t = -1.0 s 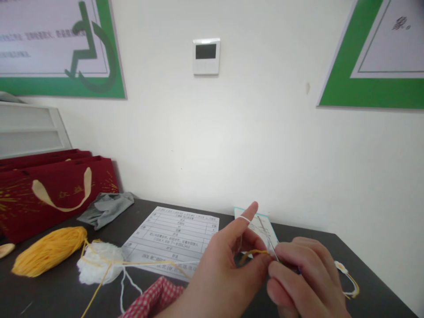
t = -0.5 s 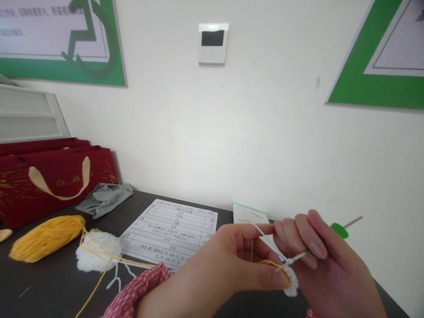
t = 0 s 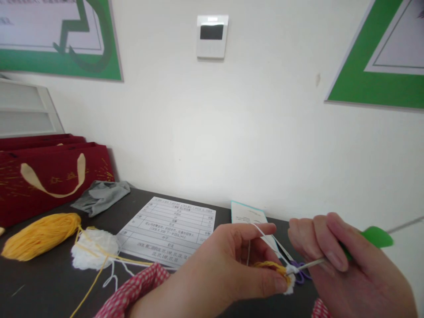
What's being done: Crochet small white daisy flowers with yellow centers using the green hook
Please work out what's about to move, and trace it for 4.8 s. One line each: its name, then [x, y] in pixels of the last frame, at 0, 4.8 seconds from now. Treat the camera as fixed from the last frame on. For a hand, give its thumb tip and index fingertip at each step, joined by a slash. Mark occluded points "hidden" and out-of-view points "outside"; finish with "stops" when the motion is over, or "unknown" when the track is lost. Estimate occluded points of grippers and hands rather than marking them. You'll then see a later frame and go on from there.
green-handled crochet hook: [348, 248] [342, 291]
white and yellow crochet daisy: [284, 276] [260, 275]
left hand: [323, 311]/[283, 233] [267, 281]/[269, 227]
right hand: [326, 209]/[343, 271] [329, 251]/[312, 296]

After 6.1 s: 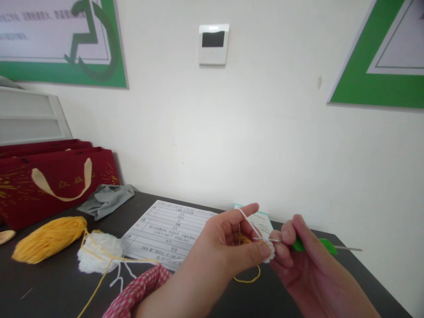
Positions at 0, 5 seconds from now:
green-handled crochet hook: [306, 246] [300, 278]
white and yellow crochet daisy: [266, 250] [275, 263]
left hand: [294, 243]/[272, 231] [316, 283]/[274, 222]
right hand: [297, 220]/[287, 246] [306, 275]/[293, 297]

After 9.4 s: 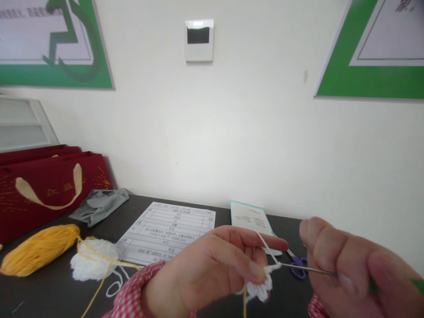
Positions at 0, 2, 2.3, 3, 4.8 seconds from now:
green-handled crochet hook: [371, 283] [321, 298] [318, 290] [309, 263] [323, 269]
white and yellow crochet daisy: [259, 284] [266, 262] [259, 250] [268, 252] [280, 274]
left hand: [264, 288]/[292, 248] [284, 271]/[260, 215] [268, 251]/[260, 222] [284, 269]/[253, 206] [282, 278]/[248, 198]
right hand: [372, 248]/[351, 304] [326, 292]/outside unknown

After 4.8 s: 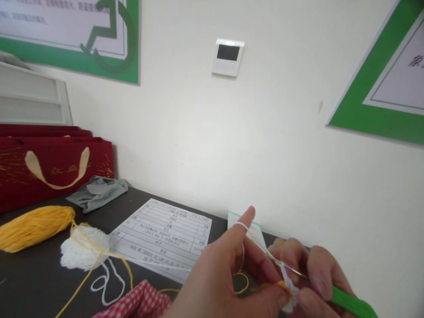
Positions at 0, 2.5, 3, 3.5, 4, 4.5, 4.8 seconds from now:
green-handled crochet hook: [335, 295] hidden hidden outside [319, 264] [303, 257] [298, 257]
white and yellow crochet daisy: [287, 294] [274, 279] [265, 271] [267, 297] [273, 290] [264, 261] [259, 258]
left hand: [291, 299]/[257, 211] [287, 293]/[254, 221] [259, 277]/[258, 269] [269, 299]/[270, 261] [278, 294]/[283, 242] [274, 266]/[262, 211] [261, 261]/[276, 216]

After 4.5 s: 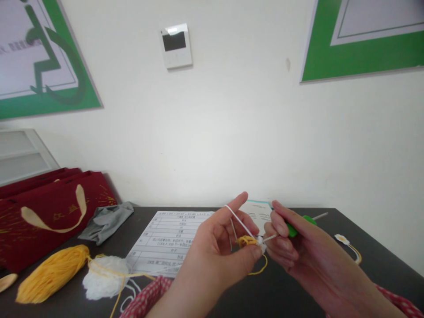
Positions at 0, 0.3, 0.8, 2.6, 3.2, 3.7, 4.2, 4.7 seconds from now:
green-handled crochet hook: [293, 229] [289, 231] [296, 268] [316, 304] [305, 287] [300, 286] [296, 285] [292, 284]
white and yellow crochet daisy: [257, 245] [251, 244] [256, 270] outside [271, 315] outside outside [267, 301]
left hand: [267, 247]/[248, 195] [256, 245]/[259, 197] [273, 276]/[248, 228] outside/[291, 300] [276, 305]/[282, 291] outside outside/[292, 310] [273, 299]/[271, 268]
right hand: [271, 203]/[284, 235] [267, 207]/[280, 235] [277, 241]/[286, 271] [310, 271]/outside [297, 259]/[301, 309] unknown

